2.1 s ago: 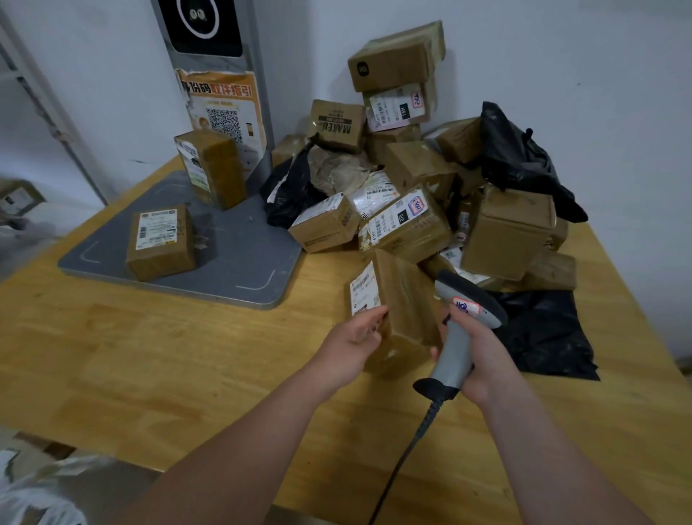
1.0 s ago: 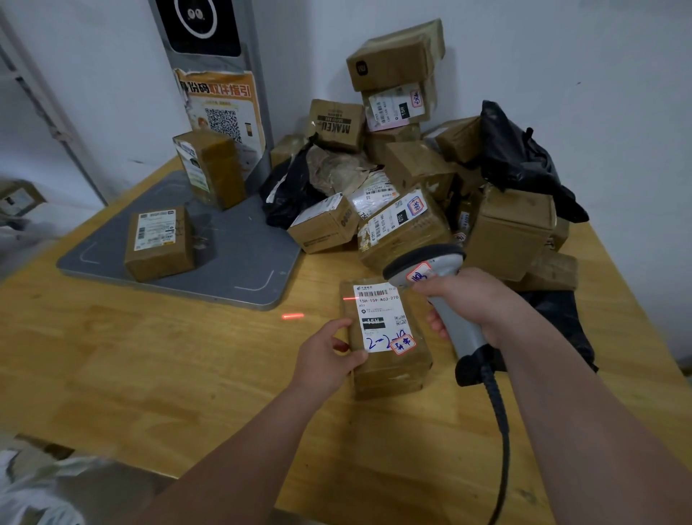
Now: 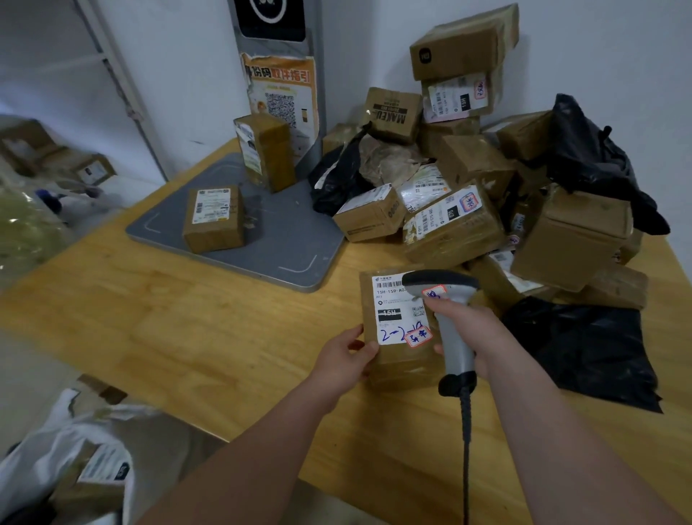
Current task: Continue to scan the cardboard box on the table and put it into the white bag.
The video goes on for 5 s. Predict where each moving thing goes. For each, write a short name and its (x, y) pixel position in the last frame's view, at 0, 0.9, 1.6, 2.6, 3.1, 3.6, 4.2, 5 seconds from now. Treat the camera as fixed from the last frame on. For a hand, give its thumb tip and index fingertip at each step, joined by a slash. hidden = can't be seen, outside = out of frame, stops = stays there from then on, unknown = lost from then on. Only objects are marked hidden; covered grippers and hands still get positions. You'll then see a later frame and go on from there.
gray handheld barcode scanner: (451, 328) (45, 447) (58, 462) (66, 420) (73, 430) (69, 362) (259, 236) (273, 246)
cardboard box with blue handwriting on its label: (402, 328) outside outside (16, 480) (9, 497) hidden hidden hidden
large white woven bag: (97, 465) (97, 465) (97, 465) outside outside outside stops
left hand: (377, 339)/(364, 321) outside outside (27, 488)/(19, 464) (0, 511)/(20, 494) (6, 408)/(25, 396) (174, 267)/(173, 253) (229, 248)/(205, 226)
right hand: (420, 301)/(430, 310) outside/(16, 458) (32, 470)/(41, 463) (41, 430)/(50, 426) (47, 435)/(55, 429) (30, 365)/(44, 362) (228, 223)/(236, 228) (252, 233)/(257, 236)

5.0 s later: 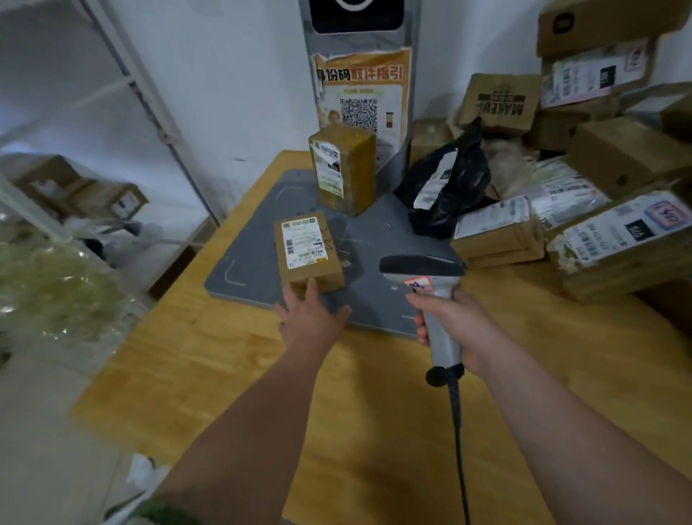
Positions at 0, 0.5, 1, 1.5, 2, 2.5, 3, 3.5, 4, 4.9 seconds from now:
gray handheld barcode scanner: (437, 314) (430, 298) (454, 314) (542, 405) (580, 486) outside outside outside outside outside
small cardboard box with white and yellow label: (308, 252) (312, 253) (367, 304) (420, 374) (362, 427) (271, 491) outside outside hidden hidden
left hand: (346, 304)/(308, 278) (349, 283)/(319, 271) (397, 357)/(341, 307) (439, 437)/(405, 399) (368, 516)/(334, 485) outside outside outside outside (538, 303)/(510, 290)
right hand: (404, 298)/(410, 301) (401, 282)/(406, 285) (427, 298)/(429, 298) (507, 392)/(497, 387) (530, 500)/(523, 488) outside outside outside outside outside

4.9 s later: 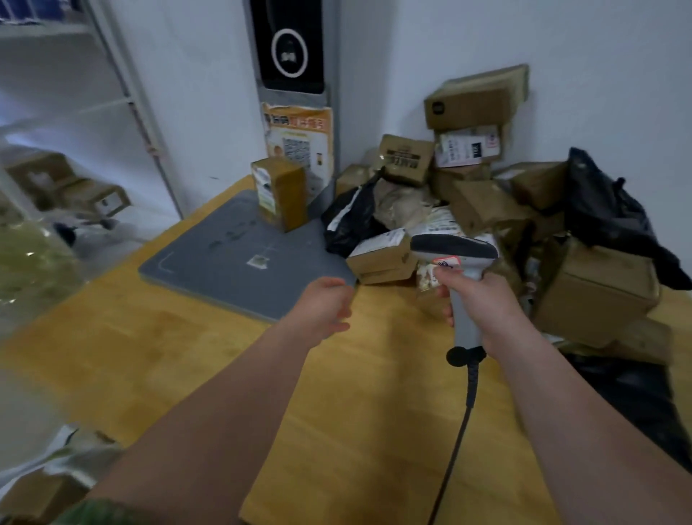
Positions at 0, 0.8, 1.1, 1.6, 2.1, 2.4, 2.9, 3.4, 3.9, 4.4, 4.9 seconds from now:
gray handheld barcode scanner: (462, 294) (462, 274) (475, 277) (440, 328) (362, 376) (292, 394) (166, 441) (107, 438) outside outside outside
small cardboard box with large white label: (382, 257) (382, 261) (378, 269) (363, 346) (302, 377) (244, 379) (137, 398) (109, 419) (31, 471) outside outside
left hand: (353, 292)/(346, 286) (390, 246)/(387, 261) (387, 260)/(383, 269) (353, 354)/(359, 348) (255, 385)/(250, 380) (205, 423)/(192, 382) (63, 422)/(40, 414) (25, 454)/(10, 437) outside outside outside
right hand: (432, 268)/(436, 273) (443, 253)/(446, 259) (456, 255)/(458, 263) (416, 303)/(418, 302) (328, 372)/(337, 358) (259, 385)/(275, 376) (115, 445)/(145, 421) (48, 449)/(69, 434) outside outside outside

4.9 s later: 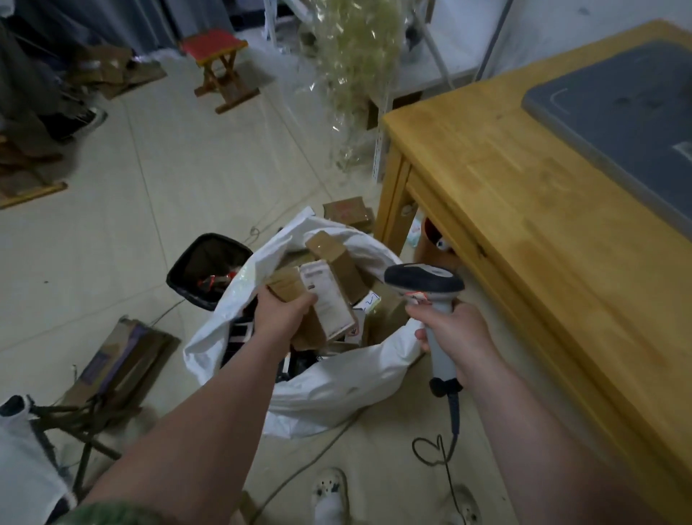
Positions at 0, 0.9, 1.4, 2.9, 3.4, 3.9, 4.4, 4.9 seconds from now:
gray handheld barcode scanner: (435, 322) (650, 304) outside outside outside hidden hidden hidden
small cardboard box with large white label: (314, 303) (335, 306) stops
left hand: (321, 289)/(288, 281) (452, 276)/(455, 280) outside outside outside outside outside outside
right hand: (405, 304)/(414, 305) (588, 277)/(592, 280) outside outside outside outside outside outside

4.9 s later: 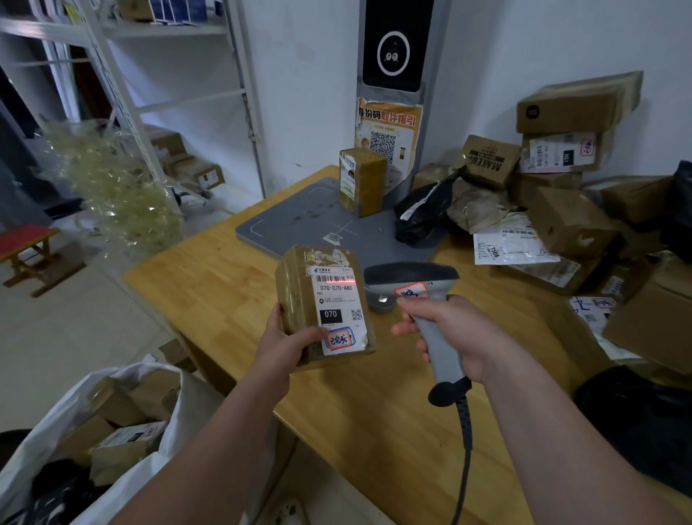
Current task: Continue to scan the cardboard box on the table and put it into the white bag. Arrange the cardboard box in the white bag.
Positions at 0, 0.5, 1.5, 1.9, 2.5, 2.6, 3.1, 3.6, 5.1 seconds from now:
gray handheld barcode scanner: (430, 323) (420, 350) (380, 379) hidden hidden hidden hidden hidden hidden
larger taped cardboard box with 070 label: (325, 304) (307, 317) (135, 385) outside (120, 439) (126, 445) (123, 489) stops
large white woven bag: (124, 446) (124, 446) (124, 446) outside (42, 462) (45, 459) (44, 475) (52, 481) outside
left hand: (332, 333)/(295, 301) (316, 343)/(279, 316) (136, 415)/(121, 387) outside (111, 490)/(98, 439) (117, 499)/(108, 445) (68, 505)/(70, 511) outside outside
right hand: (393, 303)/(400, 319) (400, 347)/(404, 344) (276, 364)/(298, 350) (136, 431)/(147, 429) (170, 433)/(178, 438) (182, 433)/(187, 435) (186, 442)/(201, 446) (141, 399)/(169, 390) (81, 323)/(72, 345)

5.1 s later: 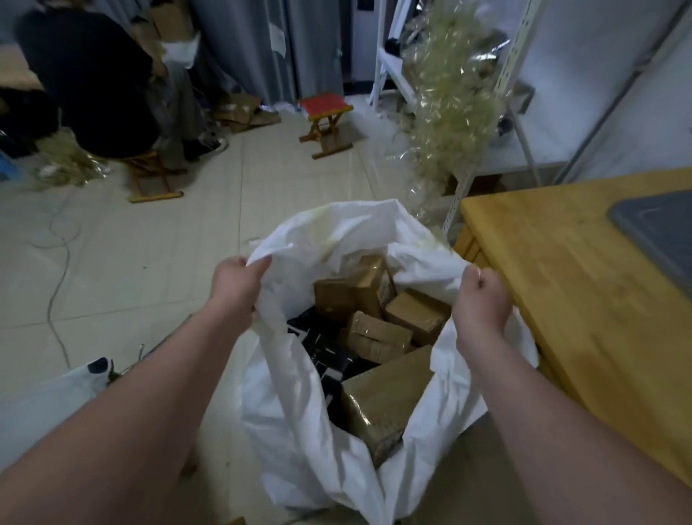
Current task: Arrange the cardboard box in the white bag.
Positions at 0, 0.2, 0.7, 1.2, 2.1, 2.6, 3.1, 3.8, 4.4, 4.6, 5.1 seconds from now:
large white woven bag: (373, 357) (365, 375) (367, 383) (373, 372) (343, 360) (353, 371) (352, 397) (346, 358) (353, 378) (355, 386) (385, 384)
left hand: (265, 253)/(266, 266) (261, 312)/(256, 325) (271, 267)/(274, 276) (246, 335)/(246, 337) (299, 424)/(320, 380) (265, 426)/(264, 432) (272, 400)/(280, 396) (290, 322)/(304, 314) (310, 315)/(309, 308) (313, 311)/(315, 314) (299, 272)/(297, 284)
right hand: (481, 266)/(469, 289) (448, 325)/(449, 325) (445, 287)/(442, 302) (437, 379)/(439, 382) (401, 367)/(401, 360) (441, 410)/(442, 412) (455, 448)/(465, 459) (418, 345)/(413, 342) (406, 375)/(392, 368) (400, 349)/(386, 338) (463, 316)/(465, 317)

